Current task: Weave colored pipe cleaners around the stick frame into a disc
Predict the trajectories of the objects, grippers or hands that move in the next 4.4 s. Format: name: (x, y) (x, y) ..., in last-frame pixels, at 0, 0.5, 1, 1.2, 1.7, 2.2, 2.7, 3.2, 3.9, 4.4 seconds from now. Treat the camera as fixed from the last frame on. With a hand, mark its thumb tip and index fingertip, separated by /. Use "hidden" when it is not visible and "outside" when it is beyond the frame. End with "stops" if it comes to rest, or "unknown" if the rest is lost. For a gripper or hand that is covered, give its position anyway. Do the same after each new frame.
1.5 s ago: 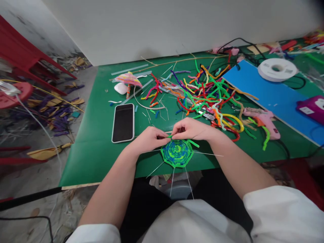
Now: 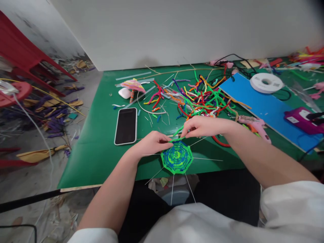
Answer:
green and blue woven disc on stick frame: (177, 157) (181, 159) (181, 158) (183, 161) (187, 162) (180, 149) (178, 153) (177, 151) (176, 151) (177, 154)
left hand: (174, 146)/(174, 149) (177, 146)/(175, 143) (177, 145)/(176, 146) (177, 147)/(172, 154) (180, 148)/(182, 147) (174, 139)/(174, 139) (179, 138)/(179, 136) stops
right hand: (188, 137)/(183, 139) (203, 141)/(200, 144) (184, 146)/(186, 148) (182, 145)/(184, 147) (187, 142)/(190, 140) (193, 141)/(187, 139) (184, 141)/(183, 141) (184, 138)/(184, 137) (195, 141)/(185, 140) (186, 142)/(186, 139)

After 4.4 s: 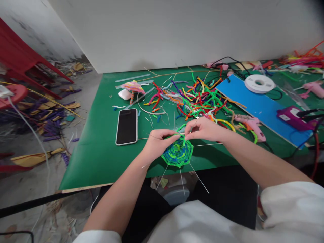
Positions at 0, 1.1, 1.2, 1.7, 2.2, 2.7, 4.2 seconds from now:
green and blue woven disc on stick frame: (178, 151) (179, 146) (179, 144) (179, 144) (179, 146) (177, 152) (180, 144)
left hand: (180, 137)/(180, 136) (174, 135)/(176, 129) (169, 134)/(172, 128) (168, 135)/(170, 135) (172, 136)/(174, 134) (177, 137)/(177, 133) (175, 134)/(172, 130)
right hand: (186, 140)/(186, 137) (185, 135)/(187, 138) (187, 133)/(188, 137) (186, 133)/(187, 136) (185, 135)/(184, 138) (181, 138)/(181, 141) (180, 128)/(184, 129)

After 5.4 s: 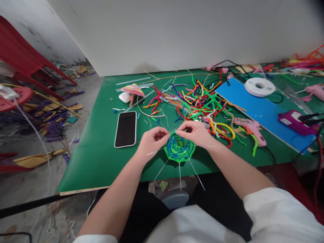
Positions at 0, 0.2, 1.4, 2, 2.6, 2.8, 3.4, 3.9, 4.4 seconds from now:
green and blue woven disc on stick frame: (179, 146) (180, 148) (179, 152) (174, 136) (174, 141) (173, 139) (184, 112) (173, 137) (158, 123)
left hand: (171, 136)/(169, 136) (171, 138)/(170, 138) (171, 140)/(170, 141) (162, 128)/(163, 122) (166, 129)/(166, 129) (168, 130)/(167, 127) (150, 135)/(144, 113) (159, 131)/(167, 123) (150, 131)/(144, 110)
right hand: (177, 133)/(178, 133) (177, 134)/(178, 134) (175, 139)/(175, 138) (187, 135)/(177, 120) (180, 130)/(174, 128) (180, 130)/(175, 127) (197, 120)/(190, 107) (185, 127)/(174, 127) (185, 124)/(180, 123)

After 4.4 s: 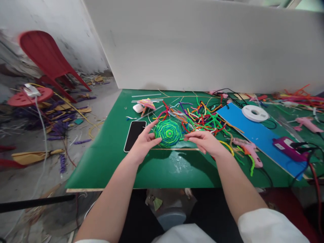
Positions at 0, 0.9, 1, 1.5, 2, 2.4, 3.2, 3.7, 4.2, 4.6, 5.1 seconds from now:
green and blue woven disc on stick frame: (169, 133) (173, 130) (173, 129) (181, 135) (181, 143) (179, 145) (179, 144) (177, 144) (177, 144) (179, 136) (180, 140)
left hand: (162, 139)/(158, 121) (168, 139)/(164, 130) (167, 138)/(165, 129) (156, 132)/(157, 126) (176, 136)/(181, 130) (177, 137)/(180, 130) (176, 136)/(169, 121) (176, 137)/(168, 125) (177, 139)/(170, 123) (163, 129)/(163, 126) (178, 137)/(178, 134)
right hand: (191, 137)/(186, 136) (186, 133)/(185, 136) (186, 132)/(186, 135) (194, 129)/(192, 132) (187, 136)/(182, 139) (184, 138)/(182, 142) (185, 136)/(184, 139) (185, 140)/(183, 140) (182, 141)/(182, 142) (189, 130)/(189, 132) (185, 136)/(185, 137)

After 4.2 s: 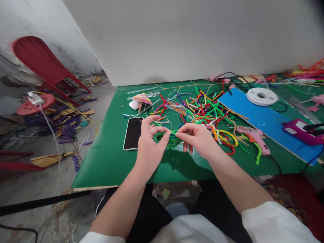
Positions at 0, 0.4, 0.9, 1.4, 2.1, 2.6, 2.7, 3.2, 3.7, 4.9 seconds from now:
green and blue woven disc on stick frame: (171, 139) (174, 130) (175, 134) (171, 127) (176, 125) (173, 119) (172, 121) (170, 115) (179, 124) (177, 125)
left hand: (170, 133)/(161, 118) (155, 124)/(156, 121) (172, 131)/(173, 127) (157, 123)/(153, 130) (161, 124)/(158, 115) (160, 124)/(156, 115) (164, 126)/(158, 113) (165, 128)/(164, 126) (170, 131)/(166, 130) (169, 131)/(166, 137)
right hand: (177, 135)/(178, 136) (184, 123)/(185, 124) (179, 130)/(180, 130) (187, 119)/(185, 122) (189, 119)/(197, 128) (189, 121)/(186, 122) (187, 124)/(183, 123) (182, 135)/(175, 131) (177, 128)/(177, 139) (176, 129)/(176, 141)

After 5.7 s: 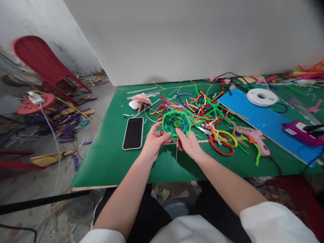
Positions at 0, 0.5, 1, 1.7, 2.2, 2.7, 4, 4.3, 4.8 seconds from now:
green and blue woven disc on stick frame: (177, 124) (176, 124) (168, 122) (156, 118) (158, 117) (159, 121) (154, 123) (151, 122) (153, 126)
scissors with red and yellow handles: (216, 136) (216, 136) (216, 136) (216, 136) (214, 136) (213, 136) (227, 148) (232, 149) (208, 156)
left hand: (172, 134)/(164, 123) (171, 133)/(163, 125) (167, 130)/(163, 131) (159, 127)/(156, 127) (159, 126)/(156, 123) (157, 126)/(155, 126) (150, 125)/(150, 120) (147, 125)/(146, 119) (147, 129)/(143, 119)
right hand: (176, 128)/(177, 143) (177, 128)/(177, 141) (182, 140)/(179, 133) (208, 127)/(209, 130) (218, 142)/(221, 141) (216, 134)/(219, 137) (230, 158)/(229, 151) (231, 167)/(223, 151) (209, 175)/(210, 157)

